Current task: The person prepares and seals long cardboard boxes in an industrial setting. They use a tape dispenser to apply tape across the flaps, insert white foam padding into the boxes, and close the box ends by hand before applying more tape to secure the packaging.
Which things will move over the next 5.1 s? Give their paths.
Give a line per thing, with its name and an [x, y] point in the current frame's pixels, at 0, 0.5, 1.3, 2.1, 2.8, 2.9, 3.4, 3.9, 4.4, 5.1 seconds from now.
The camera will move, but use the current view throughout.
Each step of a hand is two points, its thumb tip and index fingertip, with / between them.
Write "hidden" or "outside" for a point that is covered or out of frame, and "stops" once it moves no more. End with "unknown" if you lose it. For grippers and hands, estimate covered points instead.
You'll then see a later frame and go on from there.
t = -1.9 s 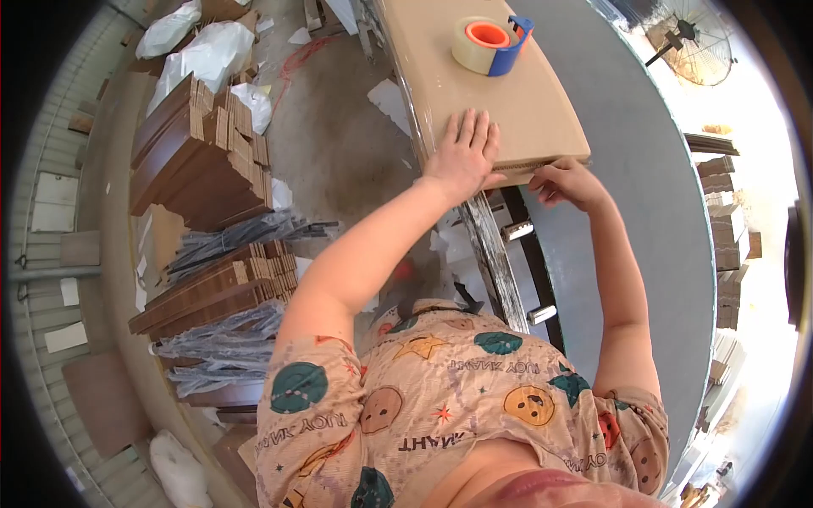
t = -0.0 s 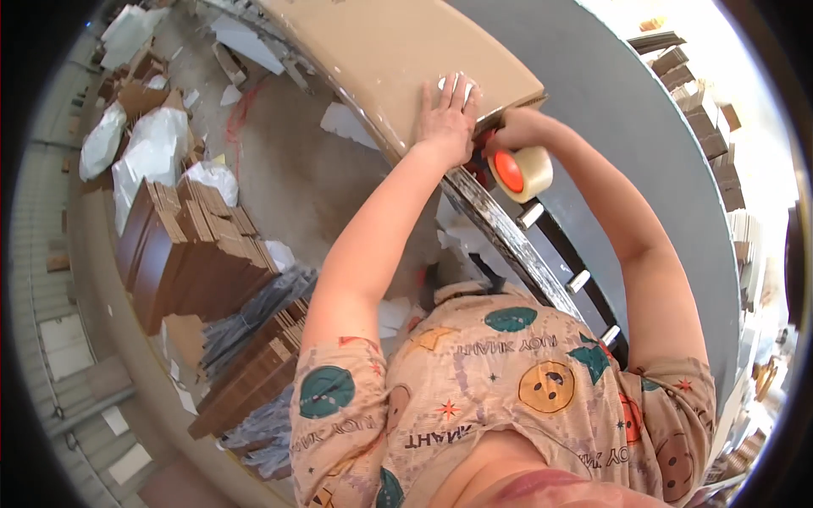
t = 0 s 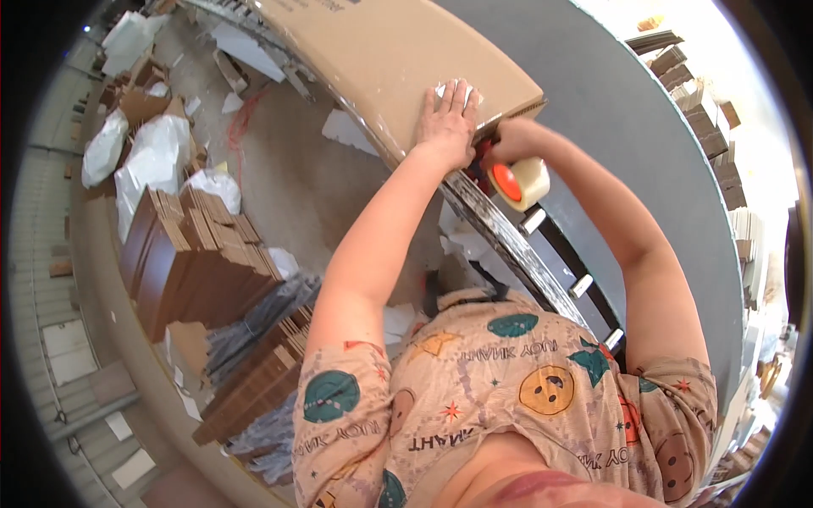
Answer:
long GARVEE cardboard box: [387, 53] [372, 50] [346, 54] [358, 35] [351, 50] [351, 50] [351, 50] [368, 32] [380, 16] outside
blue and orange tape dispenser: [516, 179] [571, 147] [560, 181] [528, 138] [549, 110] [540, 111] [492, 83] [485, 80] [523, 162] [526, 125]
left hand: [467, 149]/[468, 91] [511, 124]/[483, 75] [496, 100]/[489, 70] [511, 84]/[502, 74] [522, 61]/[520, 65] [516, 64]/[514, 68] [450, 38]/[448, 32] [470, 100]/[469, 71] [455, 86]/[457, 62] [491, 83]/[505, 64]
right hand: [488, 172]/[495, 155] [580, 117]/[568, 120] [577, 148]/[553, 156] [562, 113]/[547, 109] [572, 82]/[551, 84] [564, 86]/[542, 84] [516, 56]/[497, 61] [496, 41]/[479, 50] [536, 122]/[517, 131] [553, 98]/[525, 94]

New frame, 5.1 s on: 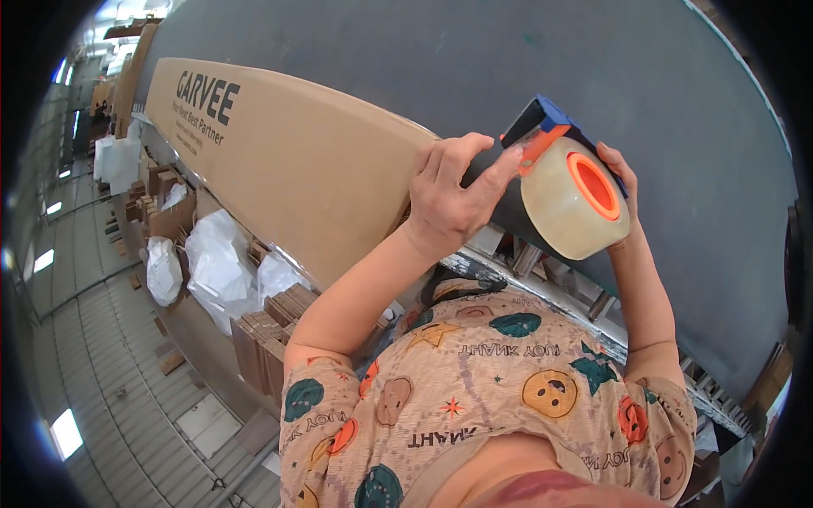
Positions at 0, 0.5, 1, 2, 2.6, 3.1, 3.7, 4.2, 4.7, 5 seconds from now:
long GARVEE cardboard box: [280, 159] [280, 159] [280, 159] [280, 164] [276, 139] [312, 117] [317, 126] [313, 104] [314, 94] [309, 102]
blue and orange tape dispenser: [572, 187] [560, 217] [521, 200] [453, 179] [464, 131] [419, 299] [420, 277] [549, 175] [459, 127] [507, 162]
left hand: [502, 174]/[513, 149] [467, 152]/[487, 148] [457, 125]/[471, 110] [361, 109]/[375, 96] [417, 88]/[412, 76] [509, 67]/[483, 55] [403, 248]/[428, 228] [478, 89]/[462, 79] [442, 140]/[434, 107] [434, 143]/[423, 112]
right hand: [603, 142]/[560, 147] [596, 175]/[560, 183] [537, 188]/[518, 139] [456, 140]/[445, 145] [476, 120]/[465, 119] [415, 312]/[433, 274] [406, 273]/[413, 258] [541, 145]/[534, 146] [458, 67]/[447, 79] [499, 127]/[476, 128]

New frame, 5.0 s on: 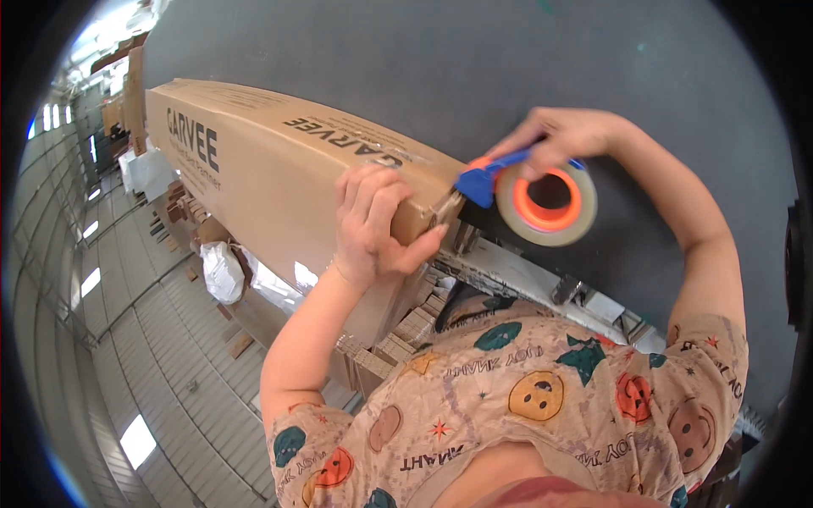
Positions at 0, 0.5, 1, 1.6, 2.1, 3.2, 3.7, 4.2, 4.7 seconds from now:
long GARVEE cardboard box: [273, 171] [277, 166] [310, 88] [310, 88] [310, 88] [224, 49] [231, 59] [233, 67] [225, 88]
blue and orange tape dispenser: [540, 194] [510, 201] [460, 241] [406, 226] [211, 86] [227, 38] stops
left hand: [433, 223]/[409, 191] [478, 137]/[450, 114] [414, 219]/[409, 203] [339, 247]/[348, 247] [274, 187]/[284, 177] [171, 75]/[183, 67] [166, 137]/[174, 127] [205, 212]/[220, 216] [200, 139]/[206, 125]
right hand: [524, 186]/[493, 171] [520, 224]/[515, 183] [461, 264]/[473, 226] [371, 237]/[377, 206] [187, 74]/[199, 71] [234, 99]/[237, 87] [220, 106]/[218, 91] unknown

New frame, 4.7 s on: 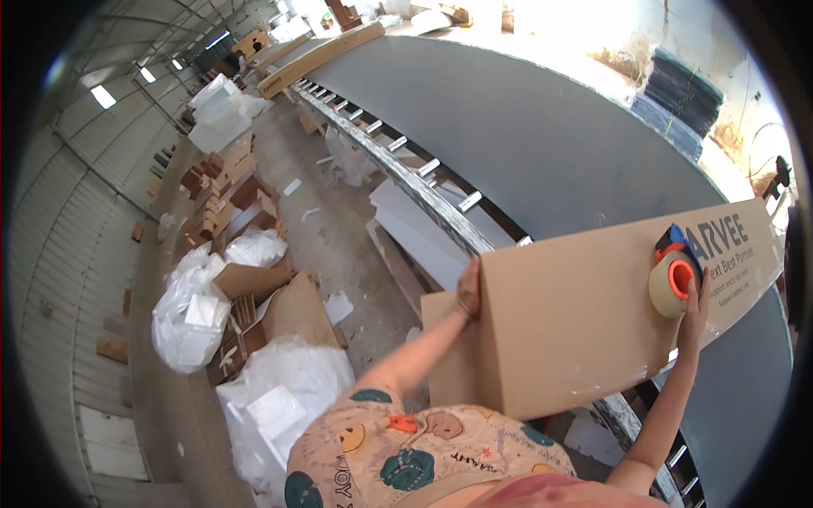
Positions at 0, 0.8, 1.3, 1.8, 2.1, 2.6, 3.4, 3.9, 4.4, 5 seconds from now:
long GARVEE cardboard box: [616, 305] [604, 347] [562, 374] [535, 371] [546, 367] [571, 342] [564, 300] [575, 275] [549, 271] [542, 261]
blue and orange tape dispenser: [676, 276] [676, 276] [676, 276] [676, 276] [676, 276] [676, 276] [626, 276] [534, 467] [552, 380] [435, 382]
left hand: [475, 265]/[483, 255] [491, 334]/[489, 308] [491, 397]/[517, 375] [483, 394]/[503, 378] [484, 390]/[507, 382] [459, 381]/[511, 349] [445, 352]/[493, 336] [452, 344]/[499, 340] [444, 338]/[477, 323] [447, 329]/[504, 353]
right hand: [696, 280]/[704, 266] [499, 457]/[529, 420] [518, 447]/[532, 422] [486, 436]/[507, 414] [441, 438]/[437, 428] [501, 438]/[491, 421] [639, 276]/[656, 275] [498, 462]/[513, 456] [512, 299]/[542, 333] [423, 350]/[436, 371]

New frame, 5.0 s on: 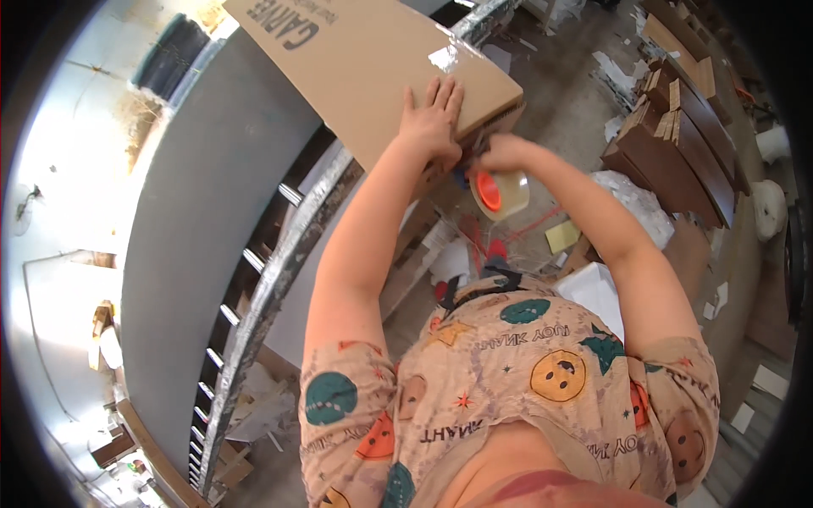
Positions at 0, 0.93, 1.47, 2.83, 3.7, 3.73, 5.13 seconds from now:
long GARVEE cardboard box: [368, 70] [363, 91] [425, 53] [399, 57] [489, 57] [484, 55] [480, 41]
blue and orange tape dispenser: [497, 189] [581, 164] [582, 159] [511, 206] [604, 132] [602, 133] [501, 226]
left hand: [449, 154]/[457, 88] [318, 171]/[330, 164] [537, 134]/[531, 122] [461, 113]/[452, 123] [494, 118]/[489, 101] [491, 120]/[486, 105] [526, 154]/[554, 130]
right hand: [476, 176]/[490, 167] [586, 157]/[565, 158] [600, 139]/[573, 140] [536, 180]/[507, 181] [630, 125]/[613, 119] [627, 128]/[610, 121] [503, 199]/[492, 194]

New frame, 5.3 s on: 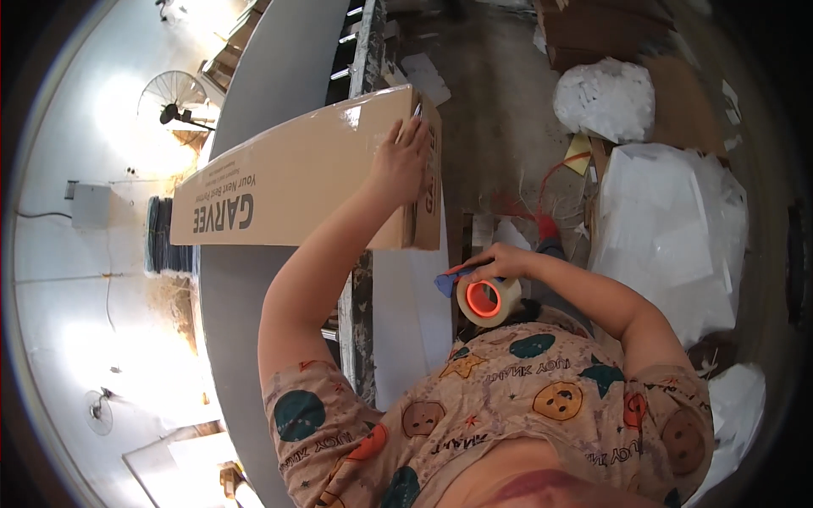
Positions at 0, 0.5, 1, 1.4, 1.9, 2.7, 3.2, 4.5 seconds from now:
long GARVEE cardboard box: [311, 178] [311, 160] [314, 137] [310, 209] [316, 238] [342, 238] stops
blue and orange tape dispenser: [483, 296] [471, 95] [469, 127] [479, 166] [430, 362] [405, 317] [515, 290] [515, 184]
left hand: [427, 171]/[426, 133] [397, 121]/[388, 116] [393, 137]/[384, 128] [403, 131]/[395, 125] [409, 169]/[412, 160] [347, 319]/[366, 316] [359, 287]/[364, 280] [402, 407]/[413, 403]
right hand: [471, 278]/[469, 266] [461, 69]/[457, 86] [447, 118]/[439, 134] [486, 147]/[466, 144] [436, 347]/[431, 321] [399, 324]/[397, 297] [501, 292]/[501, 277] [509, 163]/[505, 176]

